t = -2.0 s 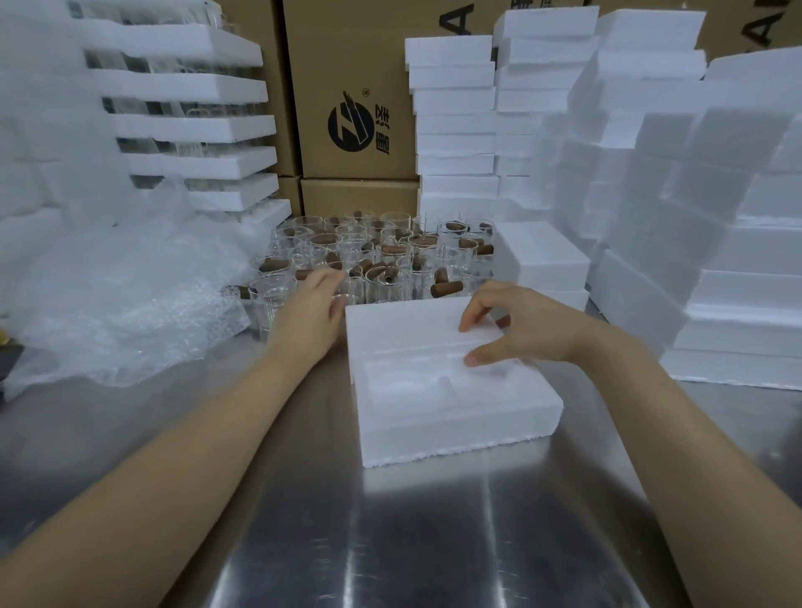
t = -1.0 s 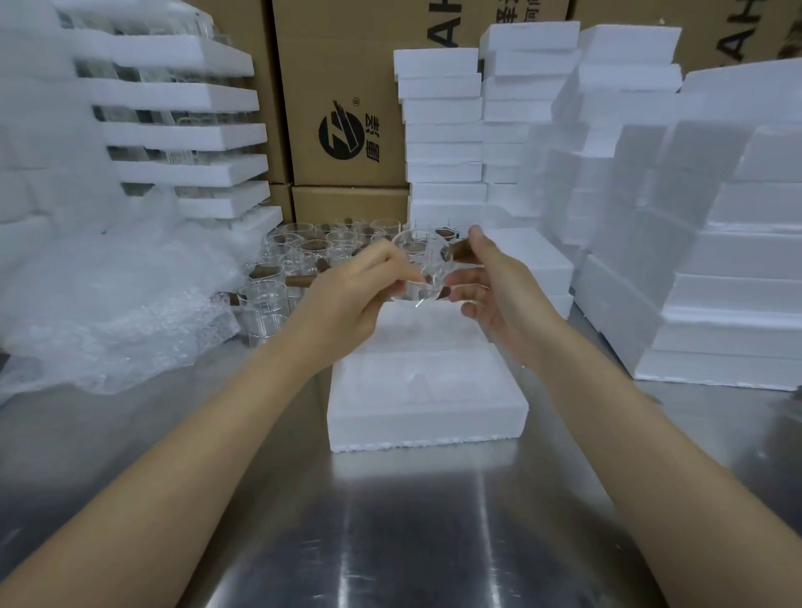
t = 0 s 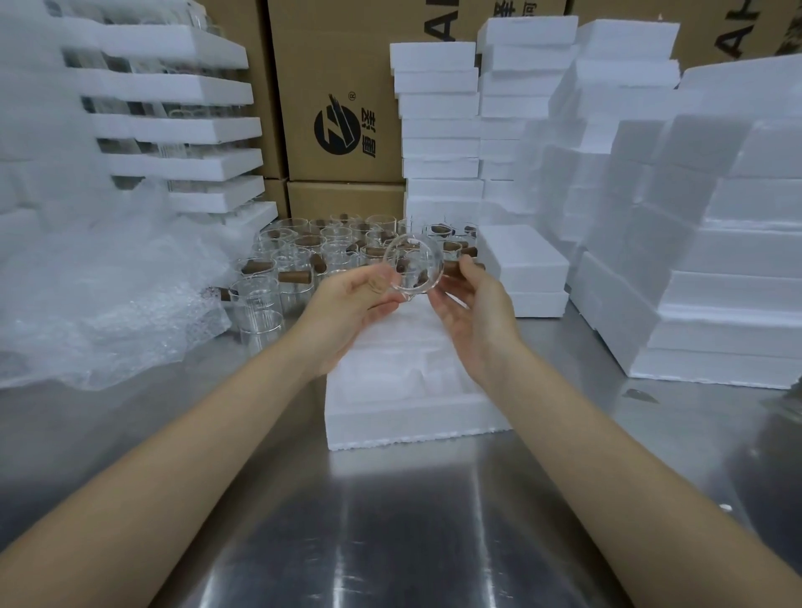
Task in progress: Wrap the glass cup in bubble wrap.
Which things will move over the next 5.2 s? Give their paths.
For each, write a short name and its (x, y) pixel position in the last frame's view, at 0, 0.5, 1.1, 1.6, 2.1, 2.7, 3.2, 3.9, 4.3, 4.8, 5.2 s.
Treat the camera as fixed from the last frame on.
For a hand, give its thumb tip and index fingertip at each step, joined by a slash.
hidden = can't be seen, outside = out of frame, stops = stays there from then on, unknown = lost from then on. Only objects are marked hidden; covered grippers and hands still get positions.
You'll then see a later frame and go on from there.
glass cup with wooden handle: (414, 265) (425, 266) (410, 263) (415, 267) (415, 269) (417, 250) (416, 253) (399, 254) stops
left hand: (390, 271)/(400, 276) (405, 289)/(399, 252) (410, 307)/(398, 247) (412, 308)/(391, 243) (413, 305)/(393, 242) (400, 280)/(384, 215) (414, 285)/(404, 253) (408, 274)/(391, 247) (402, 282)/(394, 261) (395, 285)/(389, 243) (406, 290)/(388, 228)
right hand: (456, 257)/(445, 263) (461, 264)/(456, 274) (453, 251)/(443, 266) (451, 268)/(439, 264) (447, 272)/(439, 266) (414, 255)/(419, 239) (410, 265)/(419, 257) (423, 262)/(445, 257) (427, 261)/(425, 260) (446, 248)/(427, 259) (452, 260)/(435, 256)

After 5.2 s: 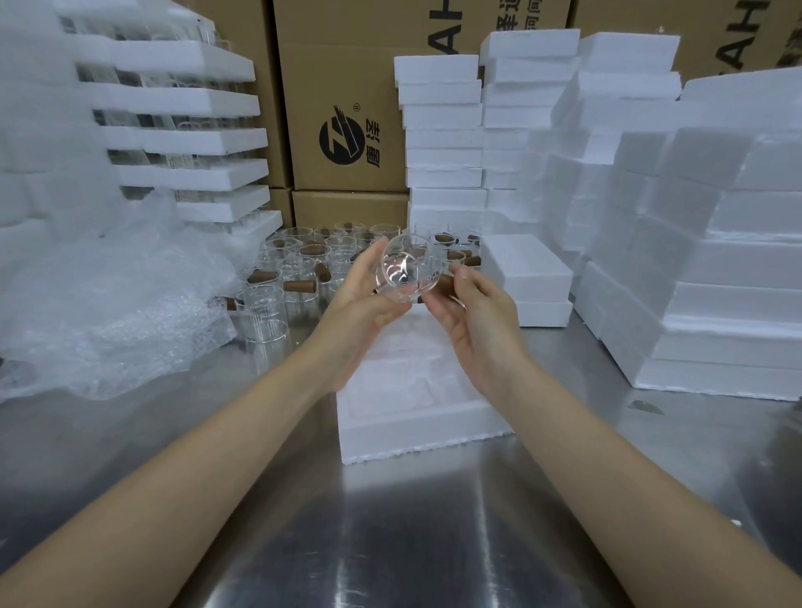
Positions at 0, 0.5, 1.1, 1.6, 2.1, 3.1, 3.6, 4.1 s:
glass cup with wooden handle: (409, 267) (409, 272) (398, 274) (397, 280) (407, 274) (426, 290) (424, 308) (426, 287)
bubble wrap bag: hidden hidden hidden (140, 331) (286, 262) (332, 297) (339, 297) (352, 292)
left hand: (411, 301)/(393, 239) (411, 310)/(384, 241) (237, 248)/(205, 231) (184, 319)/(173, 311) (300, 245)/(302, 234) (390, 289)/(359, 300) (361, 300)/(342, 319) (355, 318)/(357, 306)
right hand: (457, 271)/(439, 267) (456, 275)/(455, 257) (455, 266)/(448, 277) (454, 269)/(438, 282) (459, 270)/(441, 283) (451, 280)/(449, 285) (463, 290)/(445, 275) (434, 283)/(441, 304)

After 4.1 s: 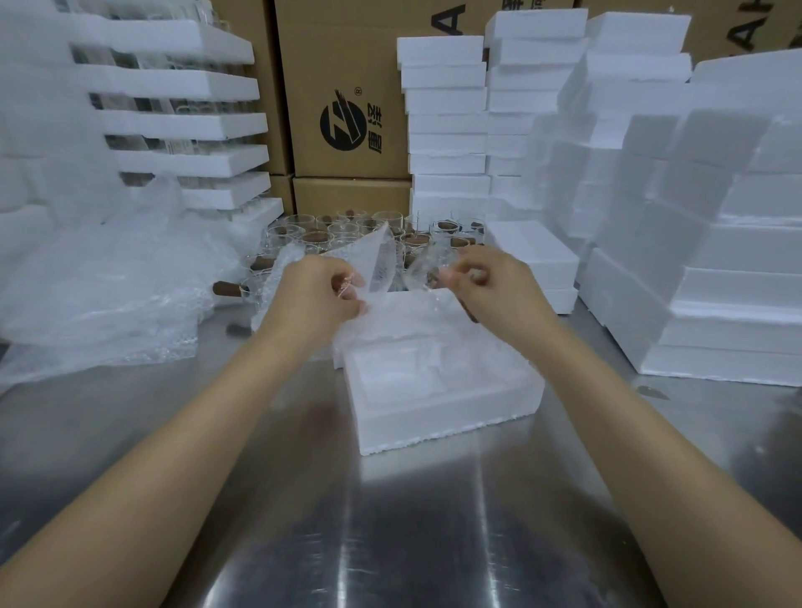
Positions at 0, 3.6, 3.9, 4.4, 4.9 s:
glass cup with wooden handle: (432, 273) (393, 274) (360, 240) (422, 286) (417, 288)
bubble wrap bag: (357, 278) (434, 287) (401, 217) (438, 267) (430, 272)
left hand: (361, 304)/(363, 292) (392, 235)/(371, 214) (344, 208)/(336, 217) (427, 274)/(422, 262) (430, 263)/(418, 259)
right hand: (441, 269)/(448, 290) (414, 280)/(406, 261) (486, 200)/(444, 231) (471, 237)/(471, 236) (430, 275)/(424, 252)

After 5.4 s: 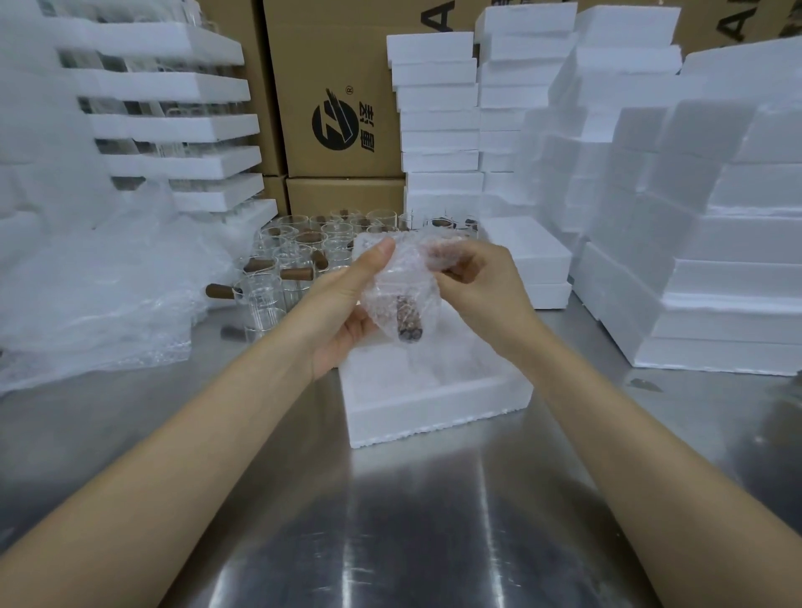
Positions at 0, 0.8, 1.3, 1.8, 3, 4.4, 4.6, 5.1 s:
glass cup with wooden handle: (401, 282) (421, 300) (391, 271) (435, 267) (403, 273) (400, 285) (399, 286) (409, 280)
bubble wrap bag: (406, 278) (421, 298) (389, 264) (429, 264) (403, 268) (400, 275) (399, 276) (410, 272)
left hand: (395, 245)/(409, 264) (426, 259)/(442, 279) (364, 264)/(390, 241) (436, 283)/(365, 208) (421, 276)/(407, 301) (391, 278)/(383, 280) (383, 285)/(383, 282) (403, 278)/(399, 275)
right hand: (420, 267)/(413, 246) (408, 285)/(388, 274) (378, 290)/(400, 226) (428, 279)/(421, 259) (440, 256)/(434, 278) (400, 277)/(418, 279) (396, 275)/(419, 279) (419, 282)/(430, 276)

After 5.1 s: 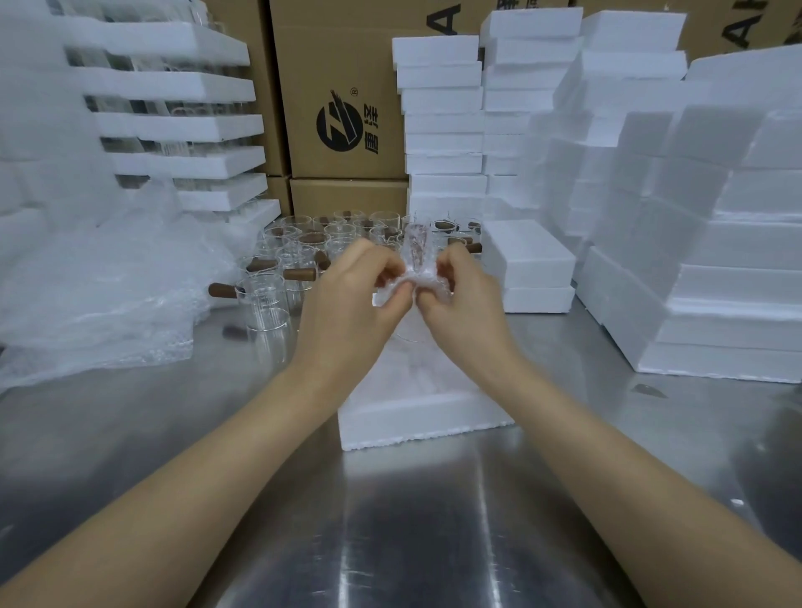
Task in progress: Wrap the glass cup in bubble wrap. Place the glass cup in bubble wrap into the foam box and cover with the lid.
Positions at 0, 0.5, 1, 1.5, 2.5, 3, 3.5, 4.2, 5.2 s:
glass cup with wooden handle: (412, 282) (410, 281) (393, 290) (411, 308) (378, 290) (336, 256) (411, 288) (399, 338) (396, 350)
bubble wrap bag: (414, 273) (410, 273) (394, 285) (412, 304) (384, 285) (344, 251) (419, 288) (406, 337) (399, 350)
white foam box base with cavity: (424, 396) (424, 396) (424, 396) (424, 396) (424, 396) (433, 396) (438, 382) (429, 382) (429, 388)
white foam box lid: hidden hidden (416, 321) (416, 321) (416, 321) (416, 321) (416, 321) (416, 321) (401, 267)
left hand: (407, 279)/(402, 276) (405, 271)/(403, 268) (393, 267)/(396, 257) (424, 281)/(423, 269) (390, 300)/(366, 290) (356, 253)/(331, 253) (430, 308)/(406, 303) (425, 360)/(390, 360) (351, 251)/(327, 267)
right hand: (422, 284)/(434, 278) (422, 285)/(406, 270) (415, 254)/(410, 229) (432, 251)/(431, 264) (453, 284)/(450, 281) (421, 327)/(432, 313) (474, 350)/(493, 334) (468, 346)/(492, 330) (450, 277)/(451, 297)

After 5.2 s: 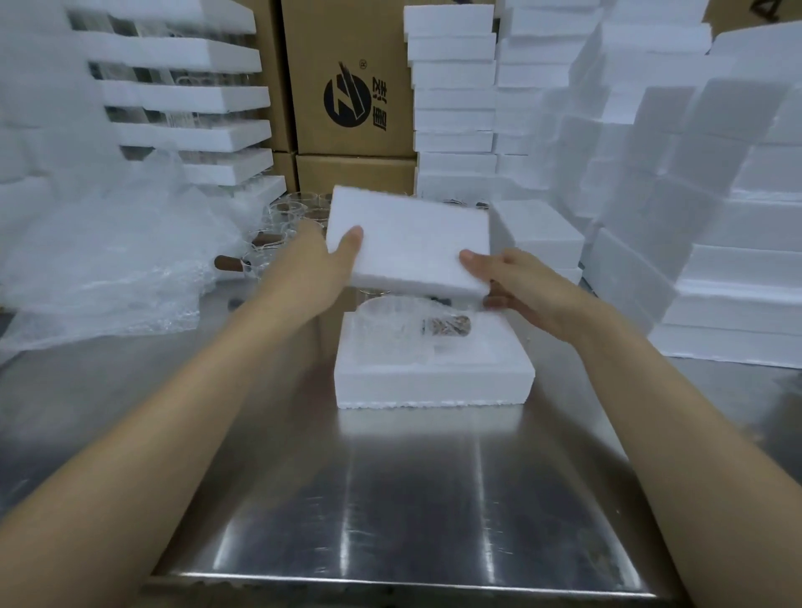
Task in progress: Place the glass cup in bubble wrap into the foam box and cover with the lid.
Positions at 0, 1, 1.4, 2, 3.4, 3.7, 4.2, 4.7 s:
glass cup with wooden handle: (401, 326) (404, 301) (404, 303) (398, 288) hidden hidden hidden hidden
bubble wrap bag: (403, 326) (410, 298) (409, 301) (401, 288) hidden hidden hidden hidden
white foam box base with cavity: (432, 364) (426, 332) (417, 322) (417, 322) (414, 320) (413, 318) (416, 309) (541, 200)
white foam box lid: (409, 241) (468, 202) (459, 207) (431, 226) (412, 268) (411, 267) (415, 255) (548, 145)
left hand: (358, 224)/(333, 241) (421, 301)/(422, 265) (419, 303)/(418, 261) (396, 255)/(329, 183) (384, 314)/(364, 242) (380, 319)/(361, 241) (367, 304)/(360, 219) (518, 146)/(497, 164)
right hand: (457, 253)/(457, 275) (511, 224)/(536, 221) (503, 224)/(534, 214) (496, 220)/(487, 229) (470, 248)/(461, 273) (465, 245)/(450, 276) (475, 241)/(449, 262) (565, 177)/(595, 188)

